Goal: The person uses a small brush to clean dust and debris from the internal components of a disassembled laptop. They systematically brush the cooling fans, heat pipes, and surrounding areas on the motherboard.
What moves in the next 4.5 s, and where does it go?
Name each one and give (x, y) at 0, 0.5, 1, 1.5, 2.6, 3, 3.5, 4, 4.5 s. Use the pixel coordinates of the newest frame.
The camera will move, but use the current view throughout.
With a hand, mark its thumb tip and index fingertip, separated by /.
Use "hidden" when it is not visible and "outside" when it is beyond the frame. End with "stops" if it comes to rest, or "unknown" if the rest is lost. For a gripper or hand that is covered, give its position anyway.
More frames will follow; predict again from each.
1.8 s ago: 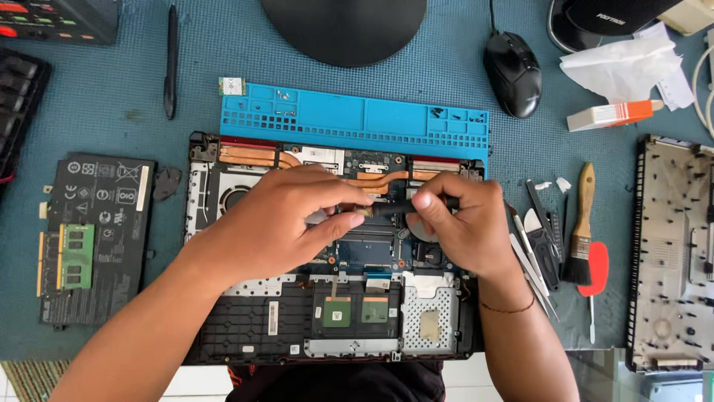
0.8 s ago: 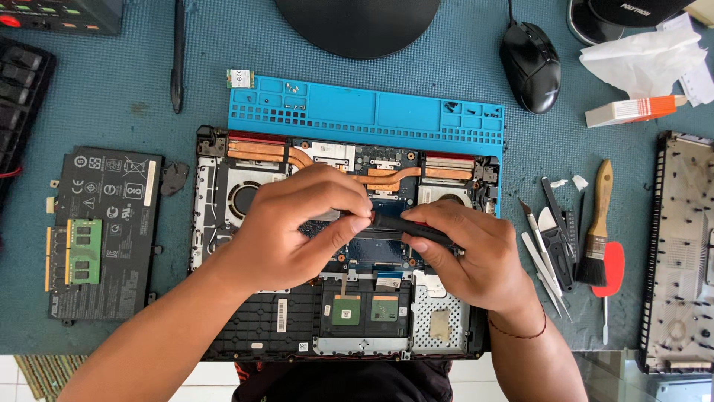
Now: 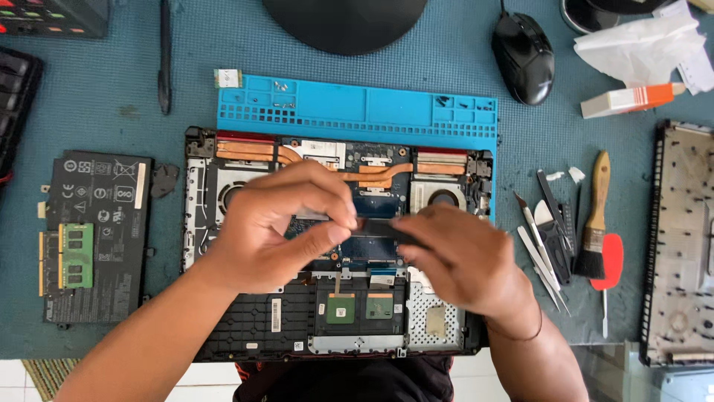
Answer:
black and red screwdriver: (393, 231) (414, 222) (415, 221) (409, 220) (467, 236) (470, 248) (453, 255) (421, 262) (412, 269)
left hand: (347, 229)/(353, 223) (334, 207)/(335, 194) (334, 205)/(334, 192) (331, 207)/(334, 190) (362, 243)/(366, 216) (371, 293)/(379, 257) (374, 302)/(378, 264) (367, 297)/(373, 271) (364, 296)/(377, 270)
right hand: (398, 252)/(396, 224) (435, 242)/(431, 211) (437, 244)/(433, 210) (431, 239)/(436, 220) (474, 250)/(497, 233) (475, 250)/(482, 242) (454, 255)/(457, 253) (423, 260)/(434, 274) (404, 272)/(443, 279)

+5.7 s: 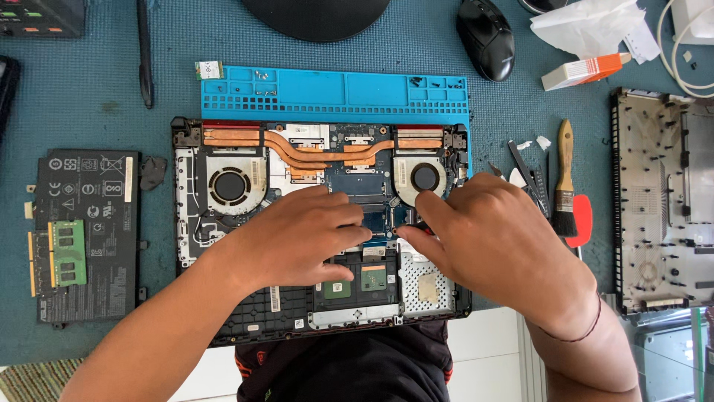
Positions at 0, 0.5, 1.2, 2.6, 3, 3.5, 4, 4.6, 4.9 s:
black and red screwdriver: (411, 230) (412, 229) (413, 227) (411, 232) (413, 232) (409, 233) (412, 229) (395, 181) (396, 193)
left hand: (347, 280)/(362, 238) (345, 270)/(364, 231) (331, 264)/(355, 220) (335, 265)/(350, 230) (335, 265)/(350, 231) (335, 265)/(348, 231) (340, 265)/(348, 226) (348, 191)/(346, 182) (357, 201)/(355, 193)
right hand: (405, 234)/(444, 217) (408, 238)/(440, 226) (409, 233)/(436, 217) (409, 241)/(436, 234) (417, 240)/(431, 233) (417, 241)/(433, 238) (404, 235)/(448, 224) (403, 188)/(403, 177) (398, 198)/(410, 186)

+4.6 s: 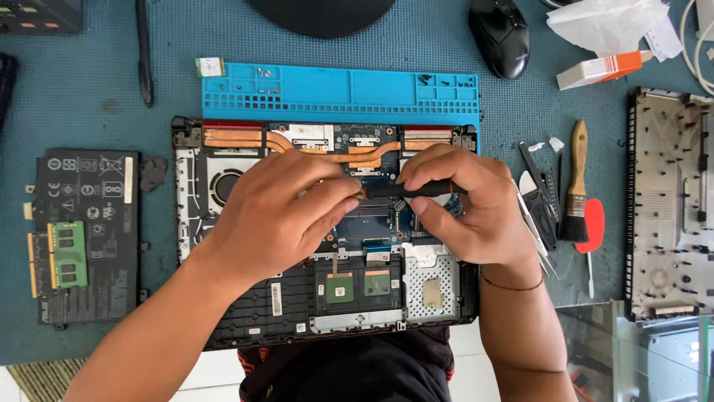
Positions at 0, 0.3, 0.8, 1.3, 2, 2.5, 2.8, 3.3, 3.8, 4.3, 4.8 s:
black and red screwdriver: (404, 190) (405, 201) (398, 209) (409, 207) (401, 202) (402, 203) (428, 199) (429, 205) (431, 205) (427, 207) (424, 201)
left hand: (356, 199)/(353, 190) (365, 210)/(362, 201) (366, 212)/(363, 208) (365, 208)/(358, 209) (335, 187)/(348, 203) (334, 212)/(350, 216) (338, 207)/(341, 202) (343, 212)/(338, 204) (340, 214)/(340, 205) (341, 219)/(338, 208) (342, 209)/(341, 204)
right hand: (412, 197)/(413, 186) (407, 207)/(420, 195) (396, 219)/(408, 207) (416, 209)/(429, 204) (405, 212)/(407, 193) (404, 211)/(406, 194) (445, 205)/(446, 188) (444, 209)/(445, 194) (450, 209)/(452, 194) (447, 213)/(449, 197) (448, 182)/(434, 189)

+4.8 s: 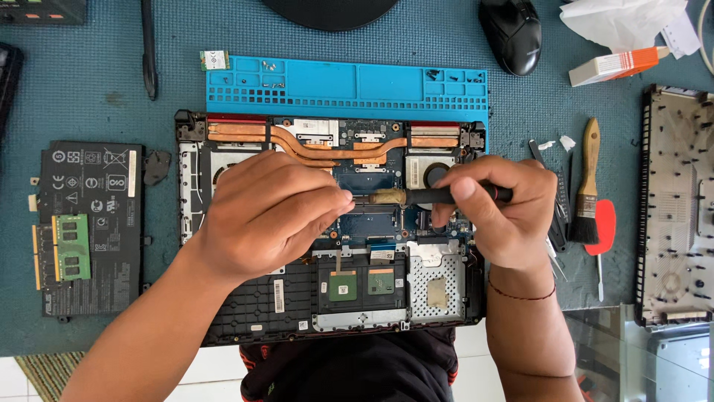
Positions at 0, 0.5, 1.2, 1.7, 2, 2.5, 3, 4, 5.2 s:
black and red screwdriver: (431, 197) (420, 195) (376, 218) (390, 204) (401, 179) (426, 183) (462, 165) (546, 135) (536, 138)
left hand: (345, 204)/(345, 198) (339, 210)/(332, 204) (270, 152)/(274, 139) (315, 210)/(324, 185) (330, 213)/(345, 200) (343, 213)/(361, 198) (225, 130)/(244, 126) (186, 152)/(250, 157) (199, 160)/(259, 158)
right hand: (456, 178)/(440, 185) (446, 188)/(434, 180) (382, 224)/(385, 198) (406, 213)/(417, 187) (410, 186)/(435, 153) (444, 187)/(474, 161) (477, 166)/(516, 131) (573, 126)/(627, 88) (563, 126)/(621, 91)

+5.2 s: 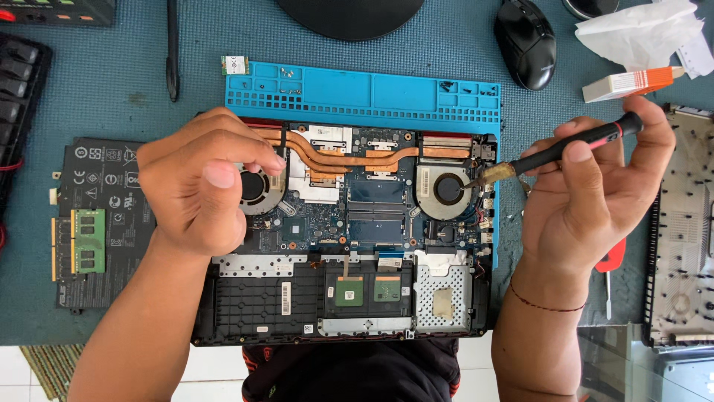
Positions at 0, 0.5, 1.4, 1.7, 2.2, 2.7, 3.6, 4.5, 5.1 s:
black and red screwdriver: (549, 154) (544, 154) (516, 159) (501, 167) (482, 168) (422, 205) (391, 198) (272, 248) (267, 251)
left hand: (223, 166)/(276, 164) (223, 166)/(276, 164) (147, 141)/(234, 148) (73, 136)/(195, 137) (281, 158)/(272, 190) (281, 223)/(273, 233) (281, 228)/(293, 160) (277, 245)/(311, 160) (275, 244)/(312, 158)
right hand: (577, 143)/(636, 111) (568, 147)/(625, 112) (537, 155)/(580, 119) (527, 157)/(568, 120) (499, 156)/(536, 125) (428, 201)/(451, 175) (400, 200)/(425, 170) (283, 256)/(269, 230) (277, 262)/(260, 234)

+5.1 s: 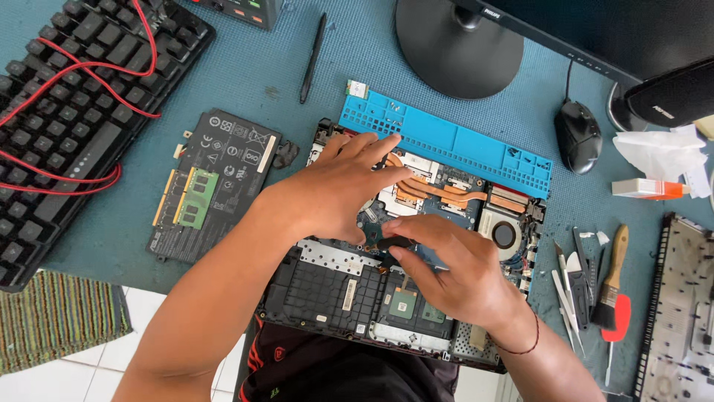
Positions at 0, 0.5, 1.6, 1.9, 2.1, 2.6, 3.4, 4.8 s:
black and red screwdriver: (393, 242) (387, 246) (379, 249) (379, 248) (385, 246) (384, 246) (385, 248) (374, 252)
left hand: (353, 243)/(408, 178) (356, 246)/(408, 182) (354, 244)/(406, 179) (358, 245)/(406, 175) (356, 243)/(405, 175) (359, 244)/(404, 174) (360, 239)/(403, 169) (373, 193)/(368, 167)
right hand: (394, 254)/(396, 227) (407, 255)/(389, 231) (382, 257)/(393, 250) (367, 254)/(422, 254) (383, 259)/(383, 237) (367, 255)/(420, 251) (387, 264)/(379, 232) (377, 260)/(369, 238)

